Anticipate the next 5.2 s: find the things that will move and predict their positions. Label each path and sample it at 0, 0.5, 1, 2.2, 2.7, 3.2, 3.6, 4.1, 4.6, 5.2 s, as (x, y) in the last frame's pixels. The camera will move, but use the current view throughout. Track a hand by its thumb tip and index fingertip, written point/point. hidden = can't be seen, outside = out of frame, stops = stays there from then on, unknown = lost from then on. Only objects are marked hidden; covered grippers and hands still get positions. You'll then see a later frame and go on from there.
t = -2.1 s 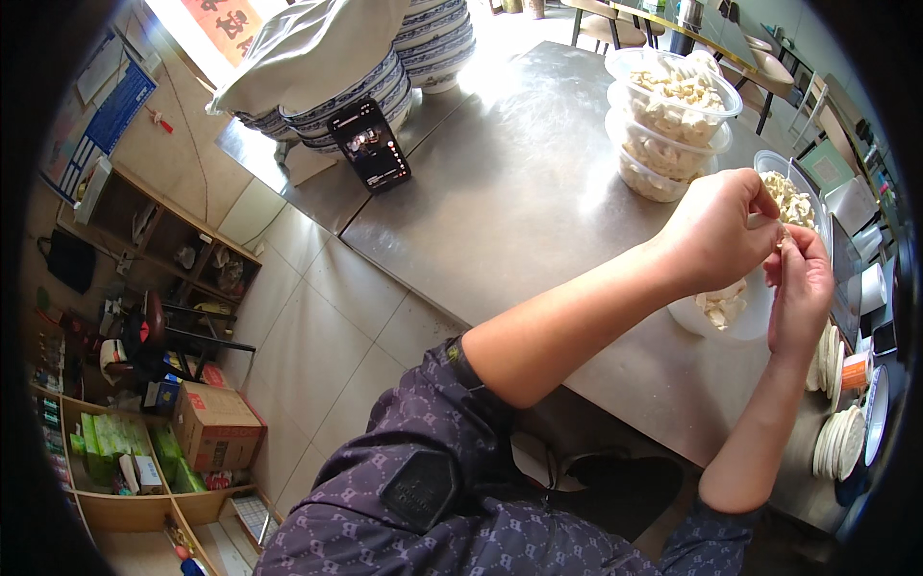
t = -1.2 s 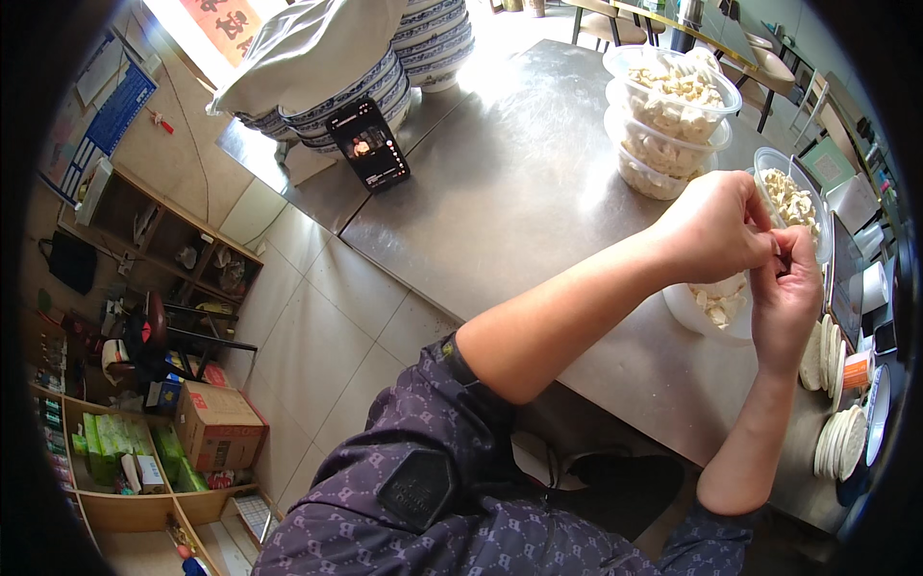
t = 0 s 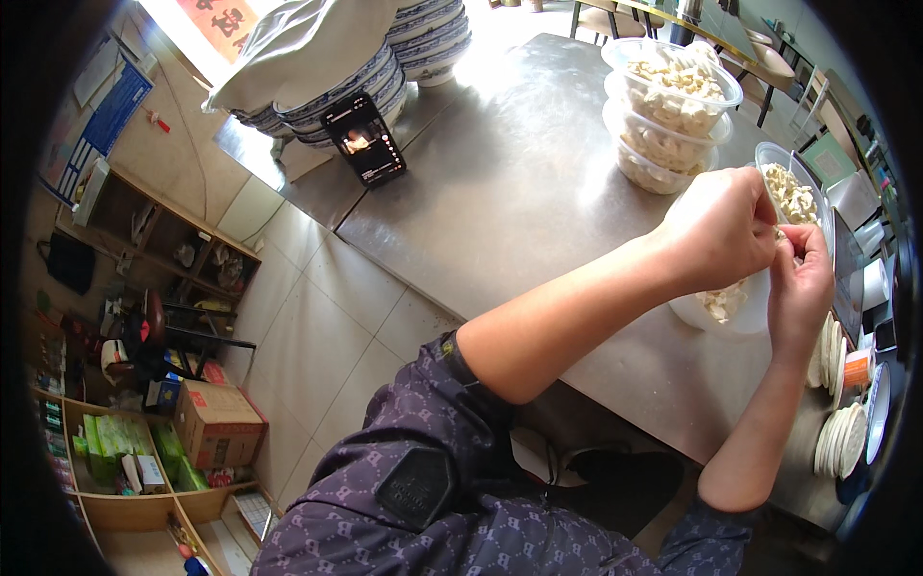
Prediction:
small flatbread piece: (780, 236) (787, 236) (769, 217) (776, 225) (770, 238) (776, 224) (770, 232) (786, 237) (775, 241) (783, 241)
left hand: (767, 241)/(756, 217) (775, 238)/(759, 217) (757, 210)/(741, 198) (759, 227)/(750, 212) (749, 236)/(738, 214) (760, 218)/(754, 208) (755, 236)/(740, 212) (754, 223)/(740, 205) (755, 233)/(740, 212) (752, 224)/(745, 210)
right hand: (778, 233)/(776, 229) (779, 232)/(777, 221) (768, 209)/(774, 224) (777, 223)/(771, 214) (756, 233)/(753, 222) (775, 222)/(769, 211) (748, 222)/(755, 222) (776, 224)/(781, 229) (750, 228)/(757, 216) (762, 227)/(768, 229)

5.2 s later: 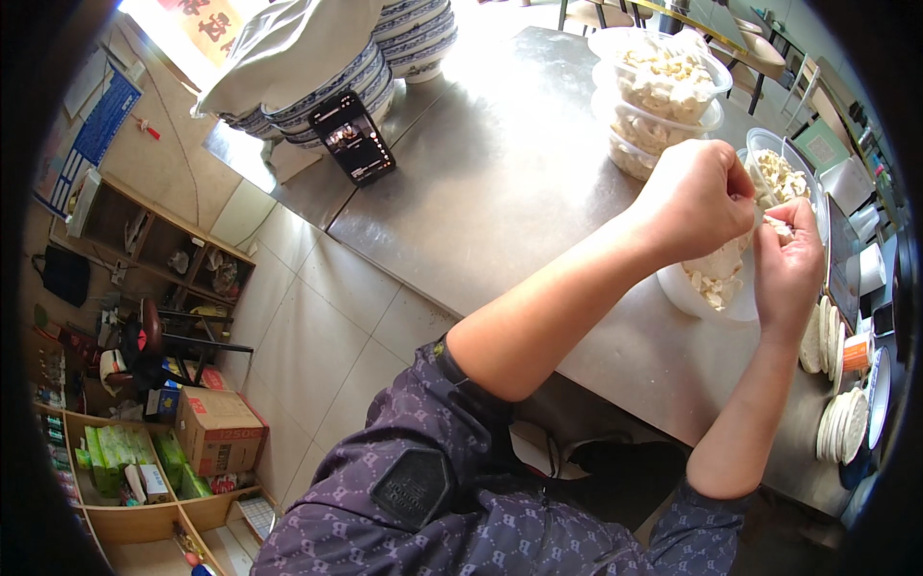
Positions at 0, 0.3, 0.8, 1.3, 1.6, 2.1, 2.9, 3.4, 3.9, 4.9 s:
small flatbread piece: (777, 226) (768, 211) (756, 227) hidden hidden hidden hidden hidden hidden hidden
round pale flatbread: (717, 262) (717, 262) (717, 262) (723, 227) (730, 230) (751, 224) (748, 223) (746, 222) (776, 192) (794, 239)
left hand: (745, 209)/(738, 196) (755, 209)/(749, 203) (739, 221)/(729, 208) (696, 201)/(695, 170) (703, 216)/(708, 182) (743, 178)/(720, 177) (792, 254)/(757, 231) (781, 199)/(730, 166) (776, 172)/(735, 170) (774, 151)/(748, 185)
right hand: (756, 213)/(762, 215) (754, 206)/(748, 195) (746, 223)/(747, 207) (745, 221)/(742, 189) (734, 227)/(740, 199) (777, 186)/(762, 169) (793, 165)/(766, 170) (776, 178)/(765, 166) (802, 197)/(784, 168) (841, 209)/(807, 223)

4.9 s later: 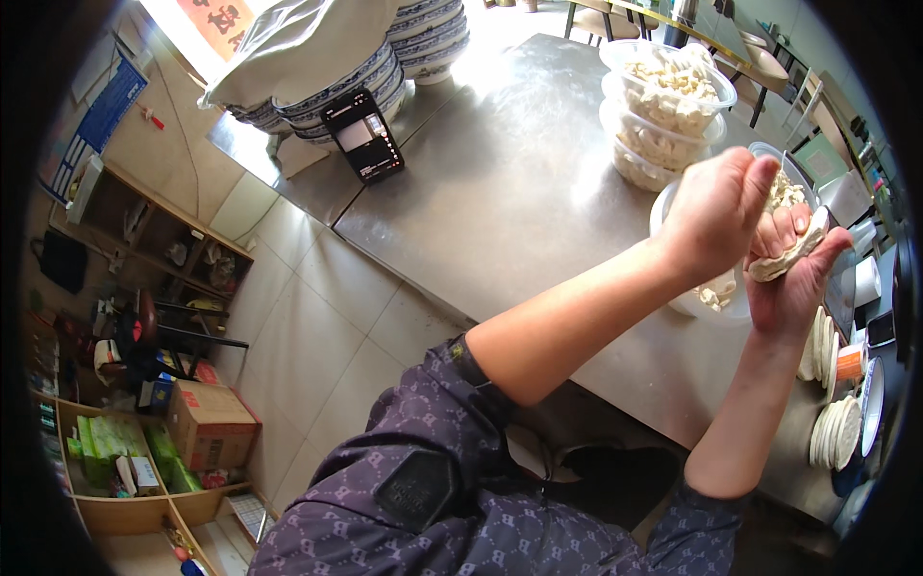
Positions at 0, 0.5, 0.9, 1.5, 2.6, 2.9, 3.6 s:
left hand: (774, 166)/(748, 197) (756, 213)/(742, 209) (762, 216)/(741, 217) (750, 221)/(735, 218) (751, 233)/(741, 227) (759, 216)/(755, 212) (749, 222)/(742, 218)
right hand: (836, 221)/(804, 235) (769, 220)/(758, 199) (759, 221)/(759, 212) (749, 221)/(750, 217) (744, 231)/(756, 221) (759, 220)/(753, 200) (764, 227)/(777, 214)

